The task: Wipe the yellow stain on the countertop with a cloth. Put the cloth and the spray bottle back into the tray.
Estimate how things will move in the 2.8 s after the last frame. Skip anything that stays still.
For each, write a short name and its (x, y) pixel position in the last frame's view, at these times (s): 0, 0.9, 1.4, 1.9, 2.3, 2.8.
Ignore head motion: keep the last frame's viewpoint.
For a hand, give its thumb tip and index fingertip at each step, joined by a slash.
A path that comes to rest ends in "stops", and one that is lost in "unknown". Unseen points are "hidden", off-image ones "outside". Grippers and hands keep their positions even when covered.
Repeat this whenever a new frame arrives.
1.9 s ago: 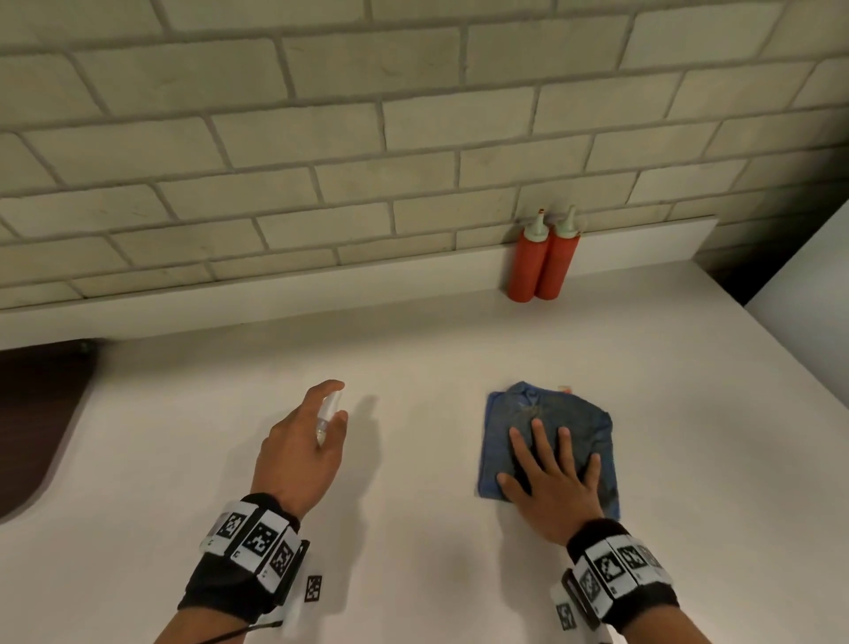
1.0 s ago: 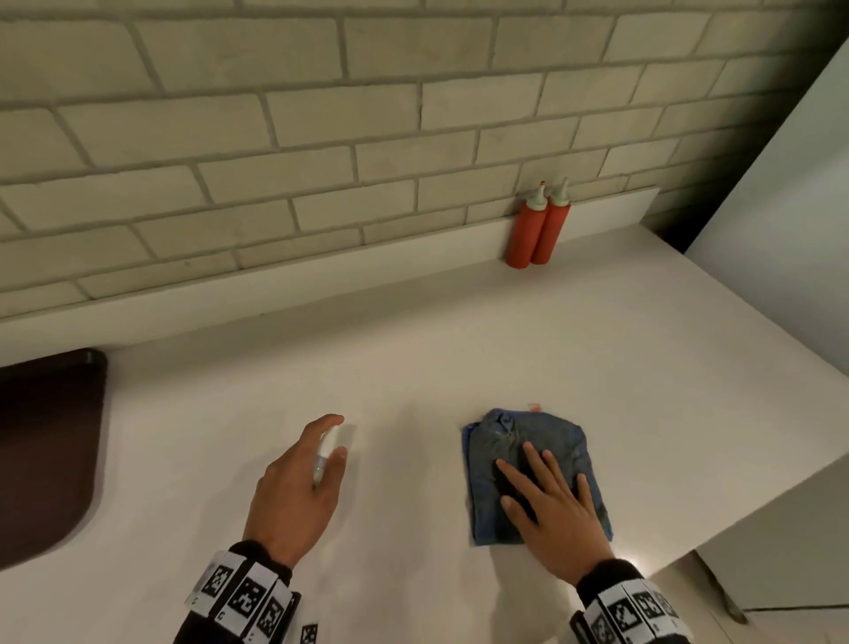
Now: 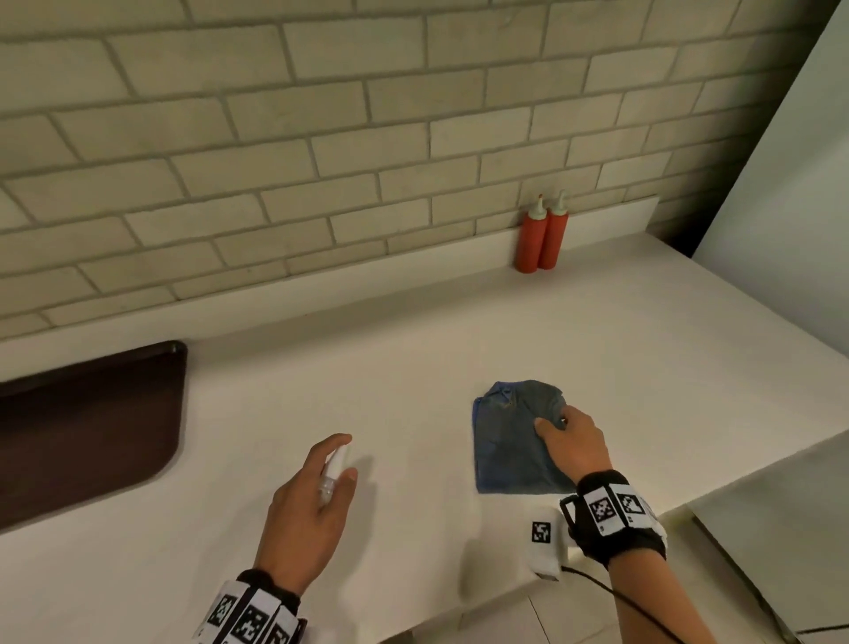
blue cloth: (523, 438) (148, 447) outside (63, 417) (89, 417) (94, 414)
small clear spray bottle: (332, 474) (2, 515) outside outside outside (5, 391)
left hand: (352, 471)/(355, 441) (32, 501)/(24, 470) outside outside (5, 403)/(1, 379) (19, 393)/(4, 377)
right hand: (538, 420)/(547, 420) (175, 412)/(192, 425) outside/(9, 403) (101, 389)/(108, 395) (139, 395)/(164, 390) (141, 401)/(164, 390)

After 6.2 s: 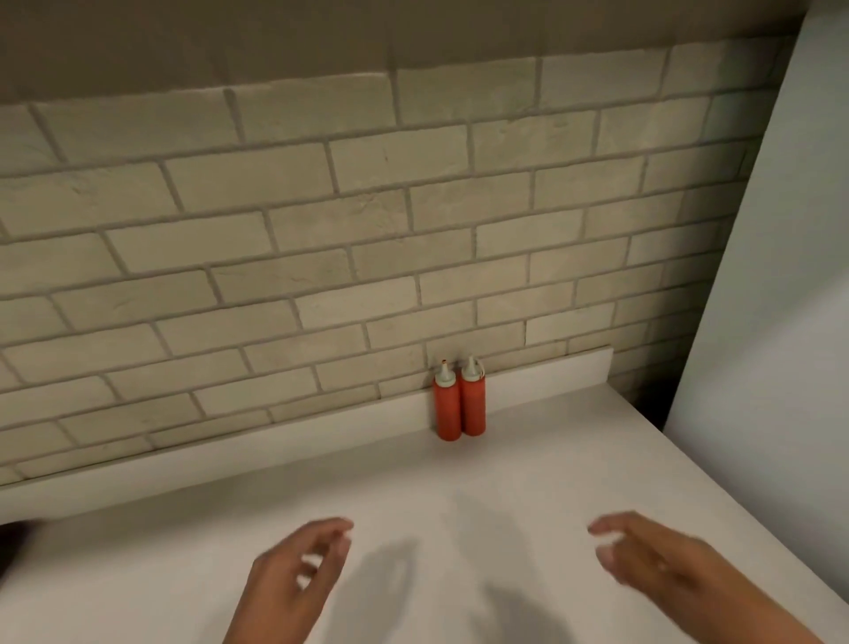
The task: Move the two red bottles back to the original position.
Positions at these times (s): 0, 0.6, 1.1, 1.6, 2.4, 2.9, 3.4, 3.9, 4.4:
red squeeze bottle with open nozzle: (447, 405) (447, 405) (450, 400) (443, 405) (306, 585) outside outside (83, 538) (151, 472)
red squeeze bottle with tethered cap: (474, 401) (474, 401) (473, 396) (474, 398) (418, 537) outside (73, 643) (128, 524) (179, 466)

